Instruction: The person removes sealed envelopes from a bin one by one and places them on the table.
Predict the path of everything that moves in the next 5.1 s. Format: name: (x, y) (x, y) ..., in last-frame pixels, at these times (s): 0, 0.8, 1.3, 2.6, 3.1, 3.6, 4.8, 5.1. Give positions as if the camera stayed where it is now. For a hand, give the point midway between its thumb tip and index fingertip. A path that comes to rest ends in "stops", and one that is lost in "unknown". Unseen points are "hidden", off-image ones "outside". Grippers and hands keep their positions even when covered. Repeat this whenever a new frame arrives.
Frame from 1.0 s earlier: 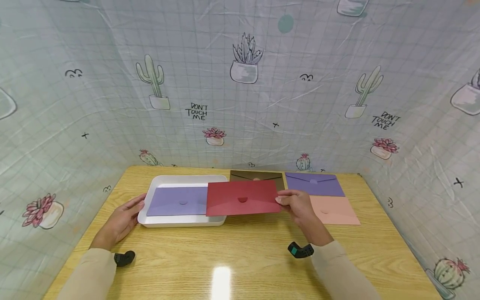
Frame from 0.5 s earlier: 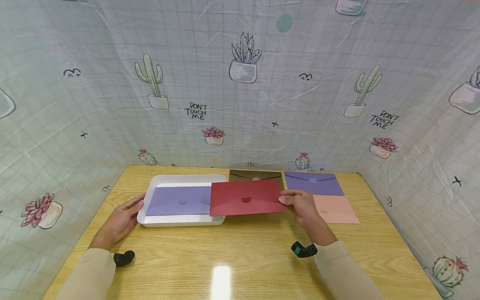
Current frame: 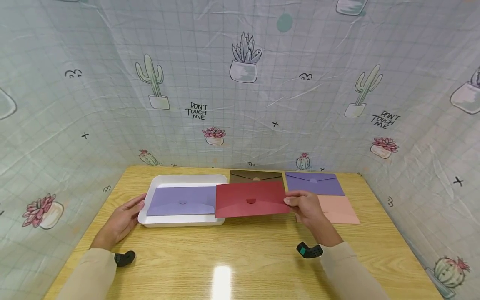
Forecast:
red envelope: (251, 199) (257, 199) (261, 199) (265, 203) (263, 205) stops
right hand: (283, 197) (289, 198) (293, 198) (295, 203) (293, 205) stops

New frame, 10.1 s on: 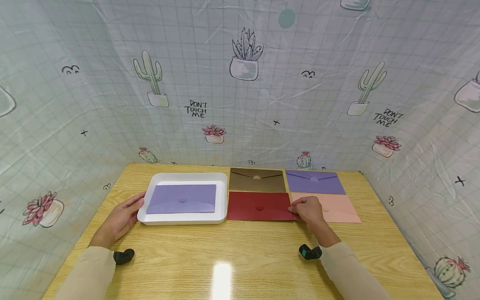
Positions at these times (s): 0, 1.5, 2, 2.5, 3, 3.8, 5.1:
right hand: (289, 208) (287, 208) (288, 208) (287, 208) (290, 207) (280, 202) (268, 199)

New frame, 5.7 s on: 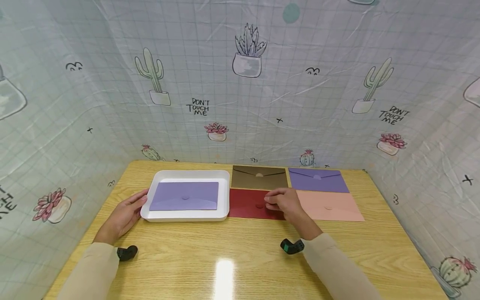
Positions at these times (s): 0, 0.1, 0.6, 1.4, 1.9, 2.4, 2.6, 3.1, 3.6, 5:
right hand: (265, 197) (263, 197) (259, 198) (247, 197) (239, 197) (228, 196) (225, 195) (217, 196) (211, 195) (213, 191)

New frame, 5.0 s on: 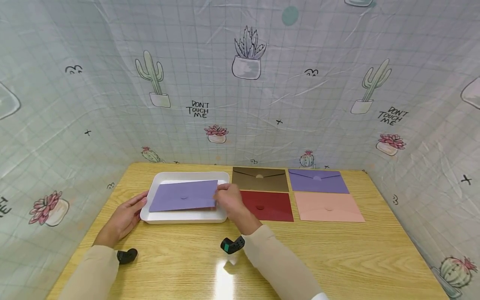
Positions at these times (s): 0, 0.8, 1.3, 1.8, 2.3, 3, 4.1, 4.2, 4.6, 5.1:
purple envelope: (185, 196) (184, 193) (185, 193) (185, 193) (187, 192) (191, 193) (198, 195) (198, 195) (201, 196) (206, 198)
right hand: (213, 193) (211, 191) (212, 188) (211, 189) (215, 187) (221, 189) (228, 191) (229, 191) (232, 191) (238, 193)

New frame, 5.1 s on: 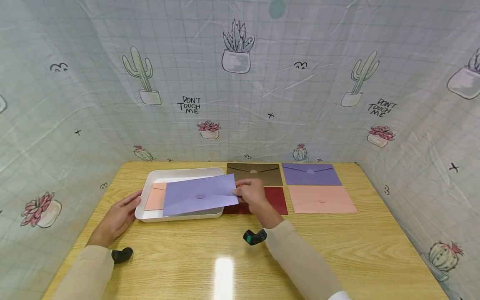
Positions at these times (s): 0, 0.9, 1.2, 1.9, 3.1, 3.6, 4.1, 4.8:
purple envelope: (200, 194) (213, 196) (216, 197) (227, 200) (245, 205) (254, 208) (265, 209) (281, 211)
right hand: (231, 188) (244, 190) (247, 191) (257, 194) (276, 199) (285, 201) (296, 203) (311, 206)

